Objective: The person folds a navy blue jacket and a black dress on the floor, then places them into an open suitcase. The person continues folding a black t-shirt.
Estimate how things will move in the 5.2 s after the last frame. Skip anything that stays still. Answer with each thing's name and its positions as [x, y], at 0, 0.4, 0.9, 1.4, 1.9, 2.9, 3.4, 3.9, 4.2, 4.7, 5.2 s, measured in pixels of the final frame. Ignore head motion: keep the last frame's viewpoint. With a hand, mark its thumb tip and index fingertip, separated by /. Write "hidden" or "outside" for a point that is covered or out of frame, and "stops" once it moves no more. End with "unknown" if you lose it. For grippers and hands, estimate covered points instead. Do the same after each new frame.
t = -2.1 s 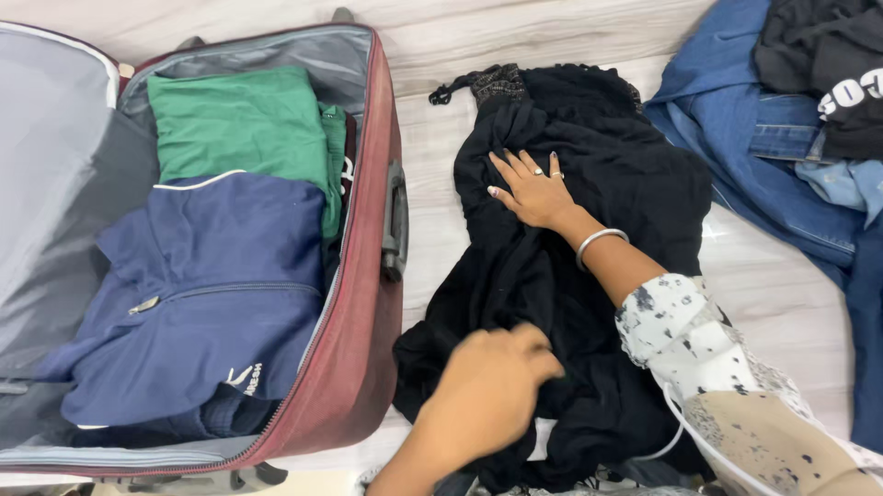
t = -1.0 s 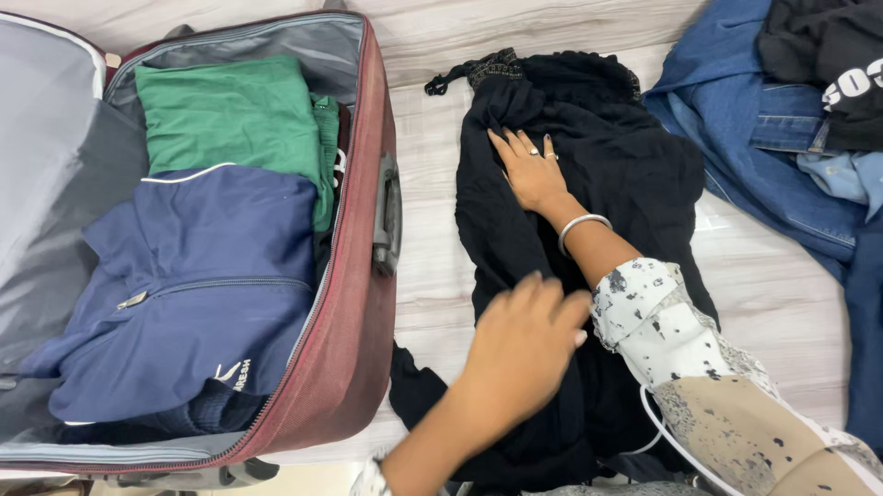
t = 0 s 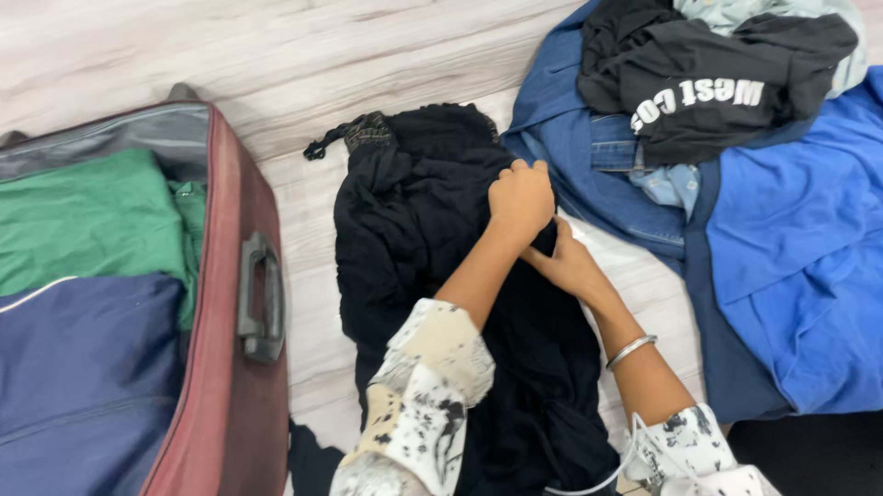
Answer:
black dress with patterned bodice: [448, 269] [438, 247] [447, 254] [431, 248] [439, 248] [443, 284] [428, 292] [420, 312] [427, 305] [424, 273] [411, 279]
left hand: [543, 186]/[535, 172] [509, 176]/[506, 166] [431, 183]/[436, 150] [535, 174]/[524, 149] [488, 145]/[479, 139] [458, 195]/[434, 157] [427, 170]/[417, 151] [445, 287]/[460, 274] [434, 280]/[447, 269] [435, 284]/[446, 272] [411, 338]/[443, 309]
right hand: [521, 252]/[557, 213] [522, 289]/[553, 219] [487, 350]/[469, 267] [476, 334]/[469, 285] [510, 315]/[494, 283] [540, 319]/[541, 308] [436, 423]/[420, 415] [469, 450]/[439, 409] outside/[400, 491] [438, 405]/[410, 404] [478, 336]/[448, 328]

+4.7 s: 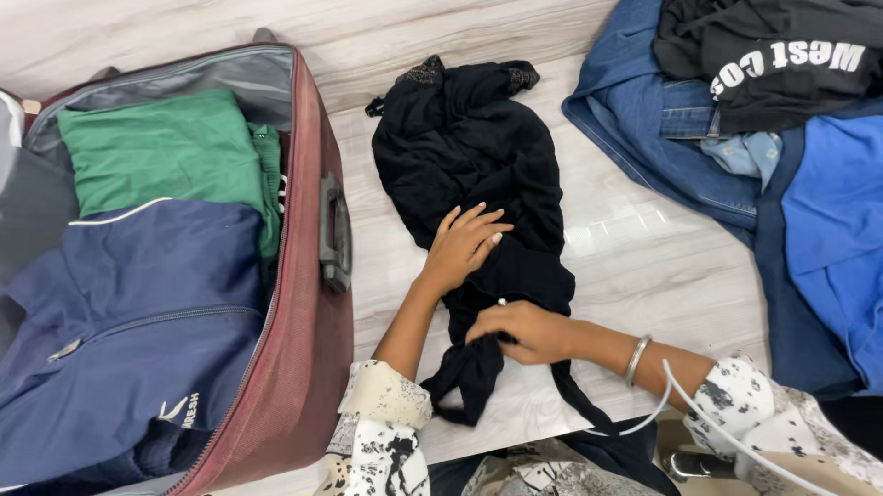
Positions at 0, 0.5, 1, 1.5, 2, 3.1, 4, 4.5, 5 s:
black dress with patterned bodice: [490, 227] [486, 225] [491, 236] [485, 226] [492, 224] [486, 191] [501, 289] [497, 248] [490, 232]
left hand: [498, 240]/[508, 230] [478, 285]/[512, 258] [552, 433]/[570, 385] [552, 432]/[584, 373] [584, 341]/[564, 331] [487, 170]/[485, 132] [486, 317]/[495, 307] [445, 214]/[427, 182] [423, 169]/[410, 160]
right hand: [497, 352]/[472, 347] [551, 283]/[523, 272] [500, 285]/[475, 264] [490, 266]/[465, 255] [505, 279]/[498, 270] [556, 222]/[557, 192] [530, 319]/[504, 311] [473, 160]/[459, 172] [509, 166]/[507, 153]

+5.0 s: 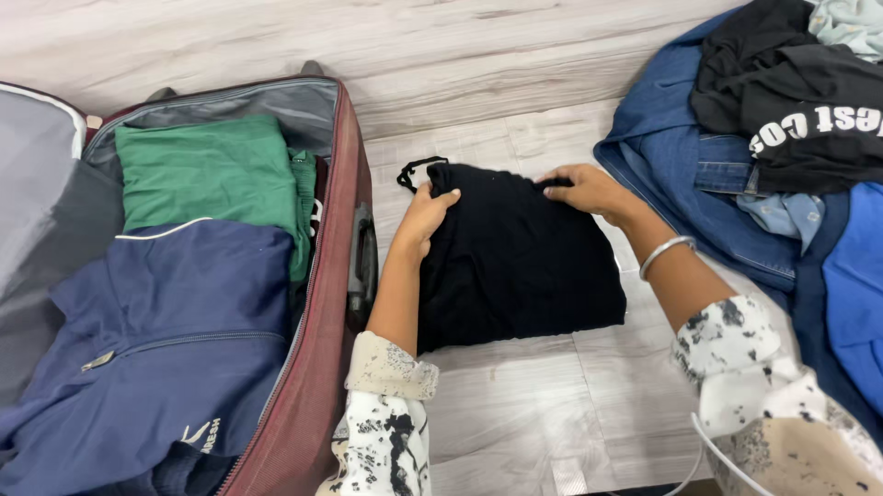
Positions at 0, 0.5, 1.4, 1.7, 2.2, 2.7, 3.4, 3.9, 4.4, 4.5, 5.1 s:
black dress with patterned bodice: [517, 259] [498, 252] [504, 251] [509, 256] [501, 260] [520, 282] [579, 240] [572, 252] [555, 249] [551, 248] [540, 263]
left hand: [456, 193]/[442, 182] [490, 202]/[477, 175] [475, 190]/[429, 166] [471, 191]/[448, 185] [453, 207]/[411, 206] [472, 255]/[454, 238] [561, 186]/[541, 173] [491, 247]/[457, 240] [462, 261]/[464, 250] [452, 261]/[450, 251] [460, 215]/[413, 201]
right hand: [542, 195]/[539, 182] [499, 210]/[505, 182] [502, 219]/[509, 190] [506, 217]/[516, 189] [528, 209]/[540, 187] [523, 216]/[525, 196] [553, 242]/[524, 233] [544, 249]/[516, 245] [549, 234]/[527, 232] [555, 233]/[536, 227] [642, 189]/[620, 192]

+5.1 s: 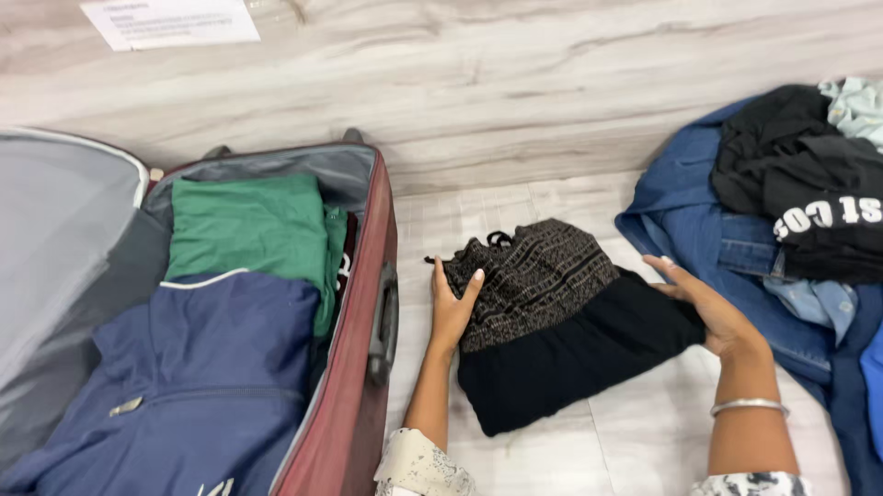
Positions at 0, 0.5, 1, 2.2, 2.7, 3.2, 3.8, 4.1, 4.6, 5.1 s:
black dress with patterned bodice: [559, 328] [556, 322] [554, 343] [548, 339] [351, 133] [208, 142] [278, 206] [261, 211] [265, 217] [274, 226]
left hand: [479, 274]/[435, 257] [492, 278]/[494, 271] [485, 297]/[500, 300] [483, 319]/[506, 301] [293, 108]/[312, 99] [177, 152]/[182, 140] [264, 243]/[243, 244] [166, 217]/[134, 197] [256, 206]/[236, 186] [276, 223]/[262, 202]
right hand: [663, 260]/[642, 260] [572, 276]/[566, 275] [586, 276]/[569, 286] [603, 293]/[567, 296] [503, 294]/[489, 290] [474, 316]/[466, 314] [478, 311]/[469, 309] [458, 294]/[446, 284] [311, 238]/[299, 184] [310, 248]/[329, 187]

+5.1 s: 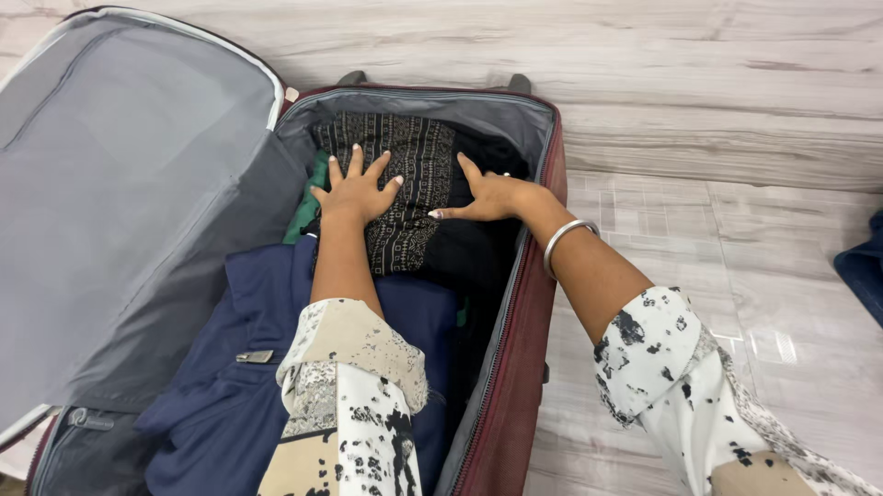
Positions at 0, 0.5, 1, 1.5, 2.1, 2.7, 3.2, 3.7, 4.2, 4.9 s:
black dress with patterned bodice: [414, 190] [417, 191] [420, 196] [446, 209] stops
black t-shirt with white lettering: outside outside outside outside outside outside outside outside outside [872, 302]
left hand: [399, 181]/[385, 153] [397, 182]/[383, 153] [388, 204]/[385, 177] [707, 277]/[711, 250] [712, 359]/[720, 321] [718, 355]/[724, 319] [719, 357]/[726, 321] [728, 363]/[736, 324] [771, 343]/[764, 308] [759, 329]/[733, 317]
right hand: [436, 219]/[462, 151] [438, 187]/[456, 146] [520, 277]/[499, 251] [682, 353]/[681, 318] outside outside outside outside [745, 414]/[706, 371] [828, 400]/[823, 361]

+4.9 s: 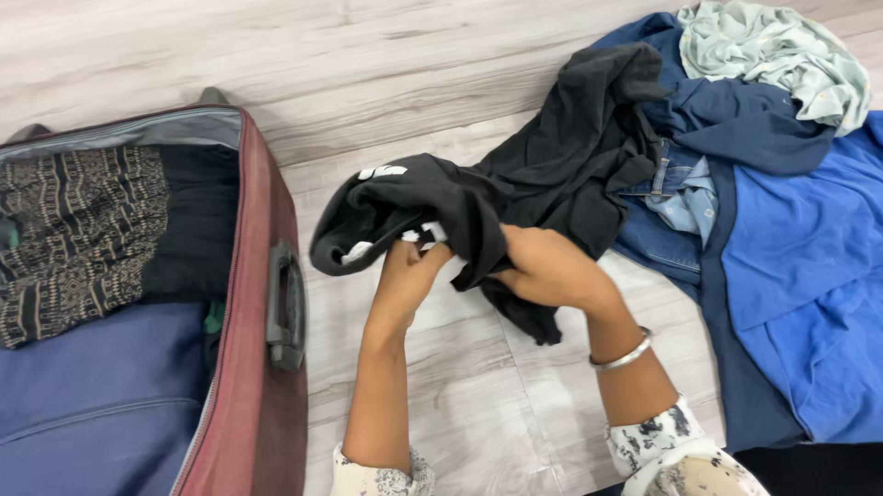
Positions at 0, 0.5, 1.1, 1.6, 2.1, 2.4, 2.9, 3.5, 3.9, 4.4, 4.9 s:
black t-shirt with white lettering: [510, 193] [513, 198] [432, 239] [452, 328] [487, 319] [556, 253] [644, 217] [480, 225] [425, 220] [464, 346] [437, 169]
left hand: [451, 239]/[444, 237] [359, 224]/[361, 205] [289, 218]/[221, 196] [382, 239]/[400, 241] [443, 245]/[434, 215] [483, 293]/[477, 218] [521, 321]/[515, 251] [342, 242]/[262, 208] [297, 236]/[166, 228] [256, 285]/[192, 262] [241, 99]/[156, 42]
right hand: [490, 273]/[480, 247] [611, 184]/[609, 174] [630, 241]/[599, 220] [561, 296]/[528, 237] [533, 243]/[532, 218] [670, 149]/[688, 148] [687, 172]/[695, 163] [613, 177]/[664, 140] [635, 158]/[586, 146] [668, 224]/[668, 174] [658, 117]/[704, 46]

